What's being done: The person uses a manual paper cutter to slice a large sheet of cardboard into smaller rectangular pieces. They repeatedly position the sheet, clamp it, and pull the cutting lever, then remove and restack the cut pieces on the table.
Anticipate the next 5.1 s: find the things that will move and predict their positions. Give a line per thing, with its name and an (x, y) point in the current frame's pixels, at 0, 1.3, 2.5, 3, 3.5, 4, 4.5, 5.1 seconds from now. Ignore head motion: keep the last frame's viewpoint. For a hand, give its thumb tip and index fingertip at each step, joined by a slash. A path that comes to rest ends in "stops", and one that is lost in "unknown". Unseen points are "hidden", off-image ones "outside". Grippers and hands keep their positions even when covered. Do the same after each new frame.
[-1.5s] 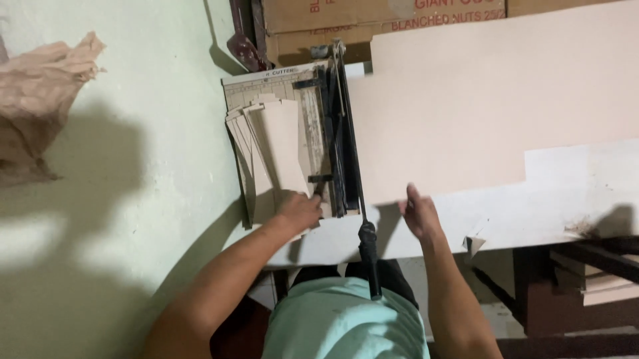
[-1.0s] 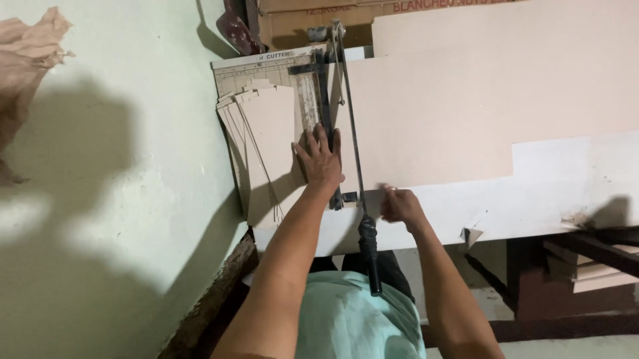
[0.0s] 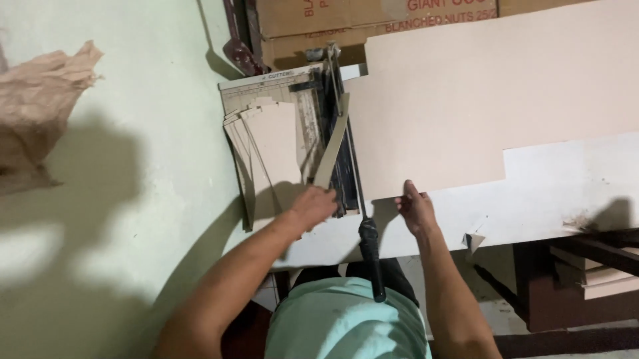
beige cardboard sheet: (424, 132) (407, 131) (413, 130) (401, 134) (404, 130) (404, 130) (396, 144) (393, 127)
cut cardboard strip: (332, 145) (283, 150) hidden hidden hidden hidden hidden hidden
cut cardboard strip: hidden hidden hidden hidden hidden (337, 130) (284, 147) (284, 147)
left hand: (330, 212)/(326, 211) (337, 182)/(334, 141) (338, 216)/(329, 217) (343, 181)/(339, 141) (343, 187)/(336, 138) (342, 175)/(341, 167) (322, 191)/(326, 171) (343, 187)/(335, 142)
right hand: (411, 181)/(412, 191) (348, 244)/(371, 203) (409, 182)/(408, 193) (389, 189)/(384, 198) (351, 254)/(371, 218) (382, 225)/(380, 215) (381, 202)/(377, 210) (357, 249)/(376, 209)

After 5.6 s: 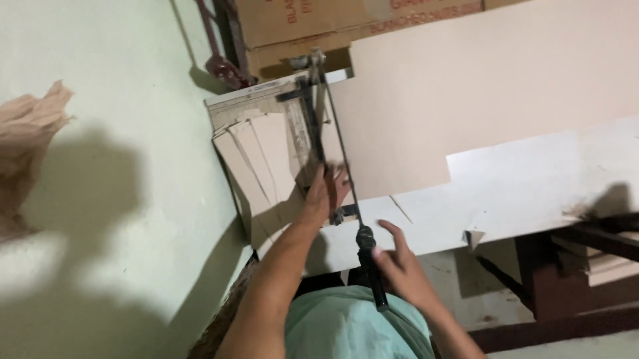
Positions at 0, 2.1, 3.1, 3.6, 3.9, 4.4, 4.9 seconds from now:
beige cardboard sheet: (385, 135) (379, 140) (364, 137) (364, 137) (364, 137) (361, 160) (355, 141)
cut cardboard strip: hidden hidden hidden hidden (328, 147) (276, 165) (276, 165)
left hand: (326, 188)/(325, 163) (318, 234)/(316, 236) (334, 193)/(323, 149) (335, 194)/(325, 149) (333, 183)/(339, 185) (320, 205)/(323, 187) (334, 191)/(324, 150)
right hand: (372, 250)/(379, 229) (422, 181)/(432, 168) (404, 194)/(416, 175) (358, 254)/(365, 222) (385, 217)/(397, 198) (399, 206)/(405, 188) (382, 214)/(396, 188)

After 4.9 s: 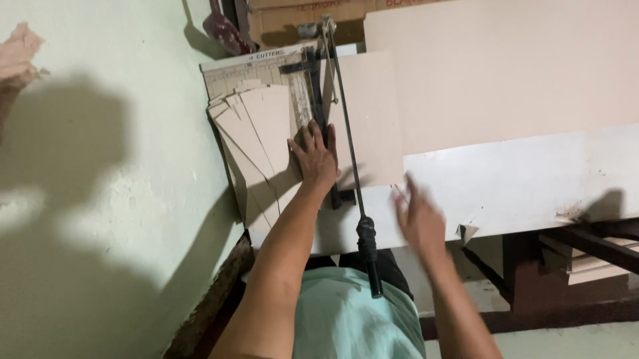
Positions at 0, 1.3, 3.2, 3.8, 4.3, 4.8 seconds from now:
paper cutter lever with black handle: (362, 215) (362, 215) (362, 215) (362, 215) (362, 215) (358, 195)
beige cardboard sheet: (364, 120) (370, 118) (365, 129) (354, 141) (351, 125) (355, 123)
cut cardboard strip: hidden (330, 145) (278, 142) hidden hidden hidden
cut cardboard strip: hidden hidden (338, 121) (283, 135) stops
left hand: (337, 170)/(331, 126) (335, 210)/(330, 212) (338, 157)/(351, 153) (323, 178)/(326, 159) (342, 171)/(332, 126) (340, 174)/(332, 126)
right hand: (388, 201)/(405, 174) (392, 174)/(406, 156) (375, 214)/(380, 192) (375, 187)/(375, 163) (376, 178)/(375, 165) (356, 237)/(368, 206)

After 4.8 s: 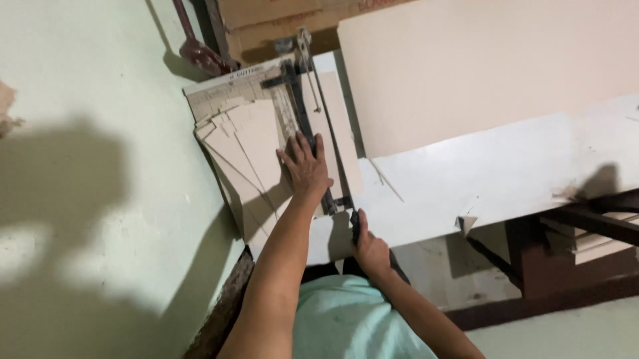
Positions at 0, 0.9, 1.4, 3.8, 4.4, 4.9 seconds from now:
paper cutter lever with black handle: (352, 203) (358, 221) stops
beige cardboard sheet: (341, 134) (342, 136) (334, 155) (274, 159) (276, 170) hidden
cut cardboard strip: hidden (316, 159) (276, 159) hidden hidden hidden
left hand: (333, 185)/(319, 139) (335, 220)/(331, 227) (308, 238)/(307, 226) (300, 210)/(300, 212) (296, 209)/(295, 202) (412, 130)/(385, 114)
right hand: (356, 246)/(364, 213) (357, 186)/(369, 176) (355, 191)/(356, 179) (432, 269)/(438, 253) (443, 317)/(441, 313) (445, 148)/(459, 134)

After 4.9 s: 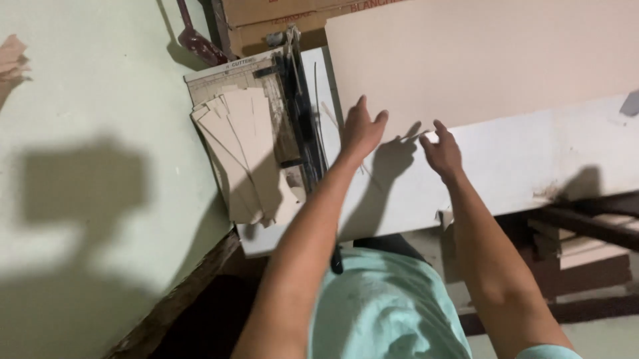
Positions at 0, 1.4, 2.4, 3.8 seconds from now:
long beige cardboard sheet: (484, 58) (499, 49) (509, 53) (431, 90)
left hand: (383, 114)/(362, 100) (366, 135)/(358, 137) (383, 129)/(375, 118) (304, 157)/(295, 140)
right hand: (421, 135)/(437, 124) (428, 122)/(439, 131) (439, 127)/(439, 138) (362, 162)/(365, 164)

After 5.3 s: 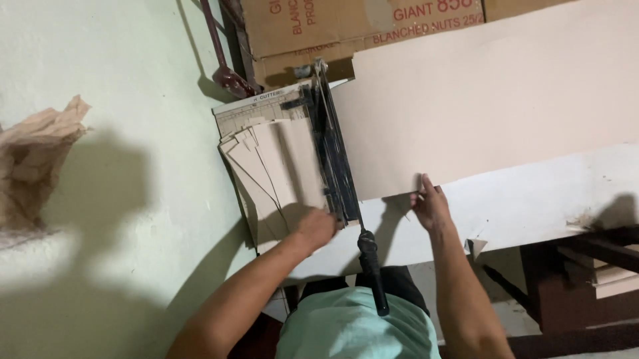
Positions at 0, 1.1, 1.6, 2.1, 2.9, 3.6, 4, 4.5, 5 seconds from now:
long beige cardboard sheet: (489, 112) (485, 118) (485, 118) (491, 116) (473, 125) (488, 123) (488, 123) (477, 142) (466, 128)
cut cardboard strip: (306, 168) (290, 160) (290, 160) hidden hidden hidden hidden hidden hidden
cut cardboard strip: hidden hidden hidden hidden hidden (340, 154) (337, 158) (289, 166) (289, 166)
left hand: (330, 230)/(329, 233) (343, 198)/(332, 153) (344, 198)/(336, 159) (323, 231)/(324, 234) (345, 196)/(333, 163) (341, 198)/(331, 156) (352, 205)/(355, 209) (333, 205)/(333, 194) (336, 193)/(328, 167)
right hand: (427, 178)/(430, 188) (356, 265)/(372, 230) (363, 260)/(372, 228) (428, 184)/(430, 194) (404, 198)/(402, 204) (368, 260)/(374, 229) (401, 214)/(401, 214) (397, 207)/(398, 215) (391, 199)/(389, 203)

